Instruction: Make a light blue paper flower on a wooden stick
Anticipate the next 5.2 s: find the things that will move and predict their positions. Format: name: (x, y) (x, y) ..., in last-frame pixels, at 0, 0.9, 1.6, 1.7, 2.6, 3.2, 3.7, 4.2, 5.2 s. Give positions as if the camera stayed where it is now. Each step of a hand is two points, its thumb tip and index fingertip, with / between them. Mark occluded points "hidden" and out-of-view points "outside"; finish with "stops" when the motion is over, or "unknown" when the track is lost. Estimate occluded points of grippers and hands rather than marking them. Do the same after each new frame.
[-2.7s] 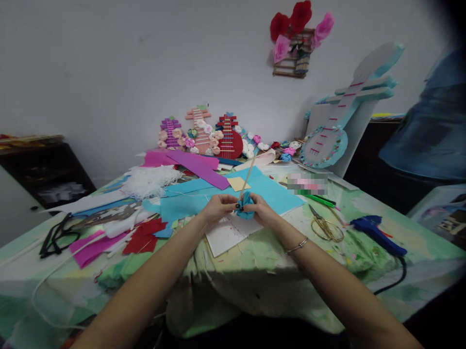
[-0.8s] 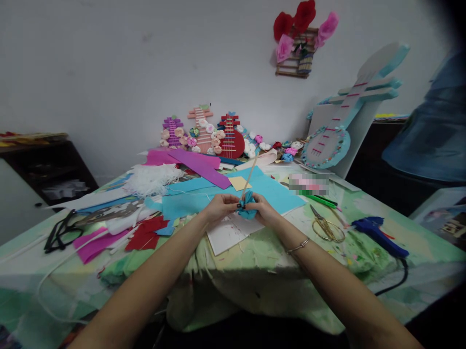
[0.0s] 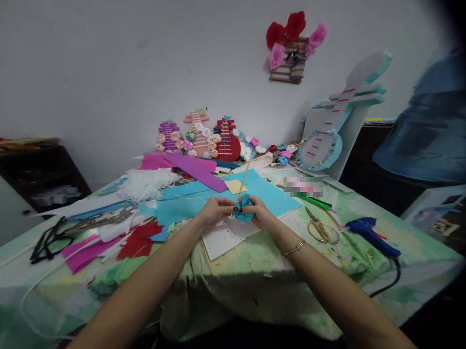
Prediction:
light blue paper flower: (244, 208) (244, 213) (243, 214) (242, 212) (238, 213) (238, 213) (237, 214) (237, 215) (237, 221)
left hand: (238, 209)/(236, 206) (239, 212)/(236, 209) (239, 212)/(236, 209) (238, 211)/(235, 209) (234, 210)/(230, 207) (233, 211)/(229, 208) (232, 212)/(229, 208) (233, 213)/(231, 209) (234, 218)/(233, 212)
right hand: (242, 212)/(241, 204) (241, 210)/(238, 207) (239, 210)/(238, 207) (238, 210)/(238, 207) (237, 210)/(236, 206) (236, 209)/(235, 206) (235, 210)/(234, 207) (237, 212)/(236, 209) (237, 216)/(235, 212)

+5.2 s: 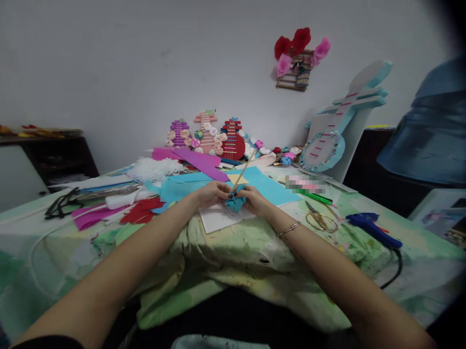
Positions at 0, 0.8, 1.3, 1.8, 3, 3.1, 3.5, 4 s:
thin wooden stick: (245, 169) (244, 173) (248, 173) (248, 176) stops

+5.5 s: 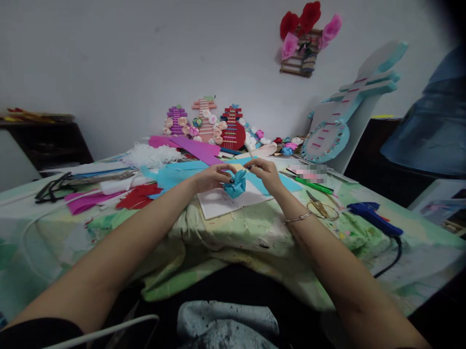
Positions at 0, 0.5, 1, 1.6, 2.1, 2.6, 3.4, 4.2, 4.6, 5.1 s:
thin wooden stick: (250, 153) (236, 162) (236, 163) (236, 163) (235, 163) (233, 165) (233, 166) (236, 164) stops
right hand: (252, 168)/(246, 168) (241, 179)/(240, 179) (240, 180)/(238, 179) (239, 181)/(238, 177) (241, 178)/(242, 177) (240, 178)/(241, 178) (239, 179)/(240, 178) (240, 177)/(241, 176) (241, 180)/(238, 170) (241, 179)/(241, 166)

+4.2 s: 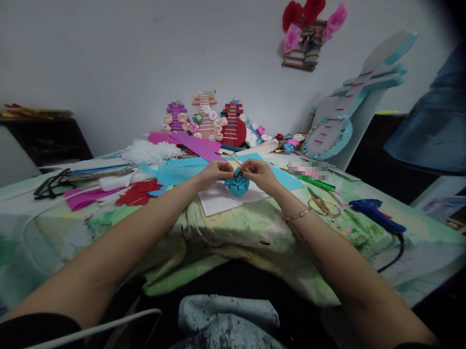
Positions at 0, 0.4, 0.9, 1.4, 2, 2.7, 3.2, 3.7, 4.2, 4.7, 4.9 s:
thin wooden stick: (237, 160) (239, 162) (239, 162) (236, 165) (241, 164) (241, 165) (239, 167) stops
left hand: (237, 176)/(233, 174) (238, 174)/(233, 171) (238, 181)/(235, 174) (239, 179)/(236, 173) (238, 179)/(233, 174) (236, 179)/(233, 173) (238, 176)/(236, 172) (238, 175)/(236, 170) (234, 165)/(233, 169) (237, 169)/(235, 170) (237, 169)/(235, 171)
right hand: (241, 174)/(242, 172) (241, 176)/(239, 166) (242, 175)/(241, 162) (239, 178)/(240, 169) (241, 176)/(241, 168) (241, 176)/(242, 173) (240, 174)/(240, 174) (244, 169)/(248, 176) stops

